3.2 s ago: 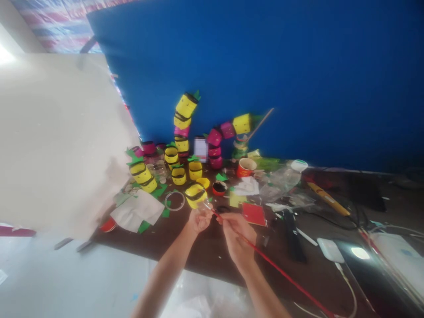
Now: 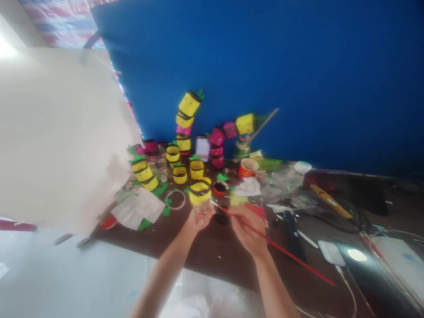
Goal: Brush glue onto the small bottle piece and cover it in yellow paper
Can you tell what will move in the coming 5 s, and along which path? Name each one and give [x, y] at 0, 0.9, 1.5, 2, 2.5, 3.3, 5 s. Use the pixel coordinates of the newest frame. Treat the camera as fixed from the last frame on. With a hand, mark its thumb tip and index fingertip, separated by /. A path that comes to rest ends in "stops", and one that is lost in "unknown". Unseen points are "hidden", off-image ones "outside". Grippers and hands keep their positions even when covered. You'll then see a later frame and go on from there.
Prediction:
clear bottle piece with yellow paper and black trim: [201, 194] [188, 190] [188, 188] [196, 192] [192, 193] [186, 195] [196, 190]
long red paintbrush: [270, 241] [225, 186] [233, 189] [256, 214] [260, 220] [226, 172] [257, 192]
left hand: [200, 201]/[205, 199] [191, 194]/[201, 189] [190, 194]/[199, 190] [197, 197]/[201, 198] unknown
right hand: [233, 215]/[228, 214] [211, 184]/[208, 186] [215, 183]/[214, 186] [228, 202]/[225, 202] [232, 205]/[229, 205] [223, 172]/[216, 168] [254, 183]/[239, 182]

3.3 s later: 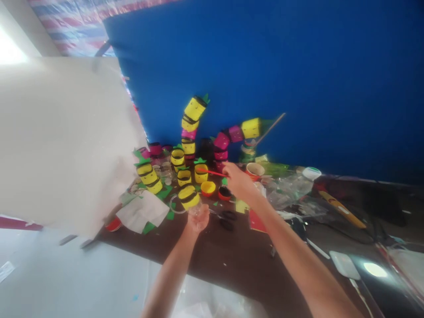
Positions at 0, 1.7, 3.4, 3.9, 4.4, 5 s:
clear bottle piece with yellow paper and black trim: [190, 199] [200, 194] [209, 193] stops
long red paintbrush: [232, 177] [264, 198] hidden [275, 228] [274, 230] [278, 235]
left hand: [197, 200]/[198, 210] [201, 200]/[207, 203] [199, 199]/[210, 195] stops
right hand: [229, 176]/[221, 173] [261, 189]/[245, 187] unknown

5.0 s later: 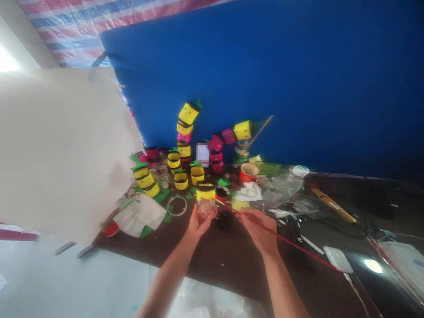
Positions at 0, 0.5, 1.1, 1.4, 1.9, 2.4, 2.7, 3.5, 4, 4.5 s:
long red paintbrush: [270, 231] [273, 232] [272, 229] [273, 230] [271, 230] [267, 225] [264, 225] [268, 227] [266, 219] [258, 216]
left hand: [196, 201]/[205, 198] [195, 201]/[205, 197] [195, 200]/[204, 197] [195, 200]/[203, 197] [195, 200]/[202, 196] [195, 200]/[207, 197] [196, 201]/[208, 198] [196, 202]/[205, 202] [196, 200]/[202, 207] [197, 202]/[203, 208]
right hand: [241, 214]/[238, 212] [242, 213]/[238, 211] [239, 212]/[236, 212] [239, 211]/[237, 211] [238, 210]/[236, 210] [242, 211]/[239, 210] [236, 211]/[233, 210] [241, 213]/[238, 212] [248, 209]/[243, 210] [239, 205]/[234, 209]

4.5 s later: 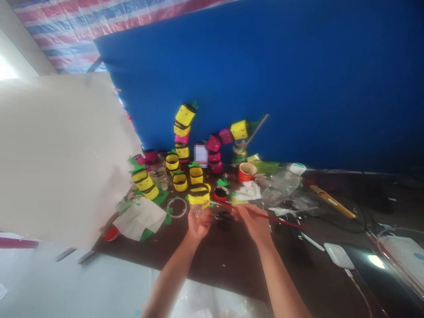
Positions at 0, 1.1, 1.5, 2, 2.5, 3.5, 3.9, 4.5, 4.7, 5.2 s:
clear bottle piece with yellow paper and black trim: [199, 198] [198, 197] [198, 198] [201, 198] [199, 199] [197, 199] [197, 200] [190, 206] [188, 209] [186, 210]
long red paintbrush: [257, 215] [254, 220] [268, 220] [264, 220] [259, 215] [262, 222] [262, 225] [234, 258] [226, 265] [227, 265]
right hand: [238, 205]/[233, 209] [231, 207]/[225, 212] [246, 205]/[239, 211] [237, 205]/[232, 215] [241, 203]/[238, 215] [237, 209]/[232, 215] [237, 211]/[233, 216] [218, 232]/[213, 226] [212, 237]/[207, 230] [212, 239]/[205, 238]

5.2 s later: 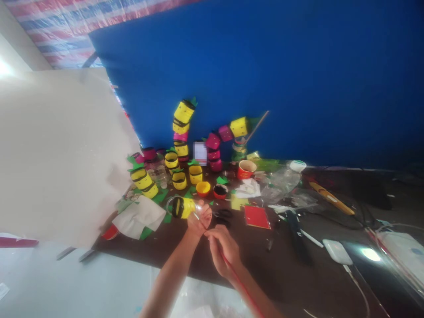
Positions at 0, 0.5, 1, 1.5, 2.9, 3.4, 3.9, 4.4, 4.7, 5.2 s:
long red paintbrush: [227, 262] [233, 262] [239, 262] [257, 257] [258, 249] [250, 261] [239, 262] [236, 261] [239, 264] [236, 261]
right hand: [212, 237]/[205, 236] [213, 231]/[206, 229] [215, 231]/[208, 235] [221, 225]/[214, 230] [225, 223]/[217, 228] [219, 230]/[213, 239] [217, 236]/[209, 239] [216, 233]/[208, 235] [215, 235]/[208, 240] [214, 231]/[207, 233]

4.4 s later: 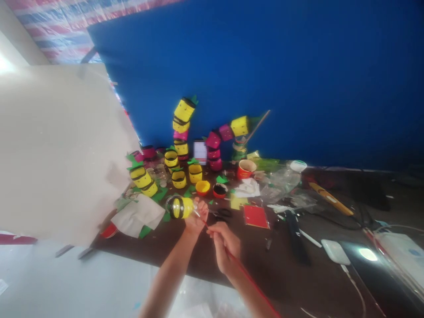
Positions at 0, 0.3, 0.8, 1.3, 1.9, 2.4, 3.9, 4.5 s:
long red paintbrush: [235, 261] [238, 264] [236, 261] [234, 262] [234, 258] [231, 262] [219, 184] [218, 183]
right hand: [215, 233]/[207, 234] [215, 234]/[207, 239] [213, 231]/[206, 232] [210, 231]/[204, 235] [212, 229]/[205, 231] [208, 233]/[202, 239] [207, 185]/[205, 187] [206, 184]/[204, 188]

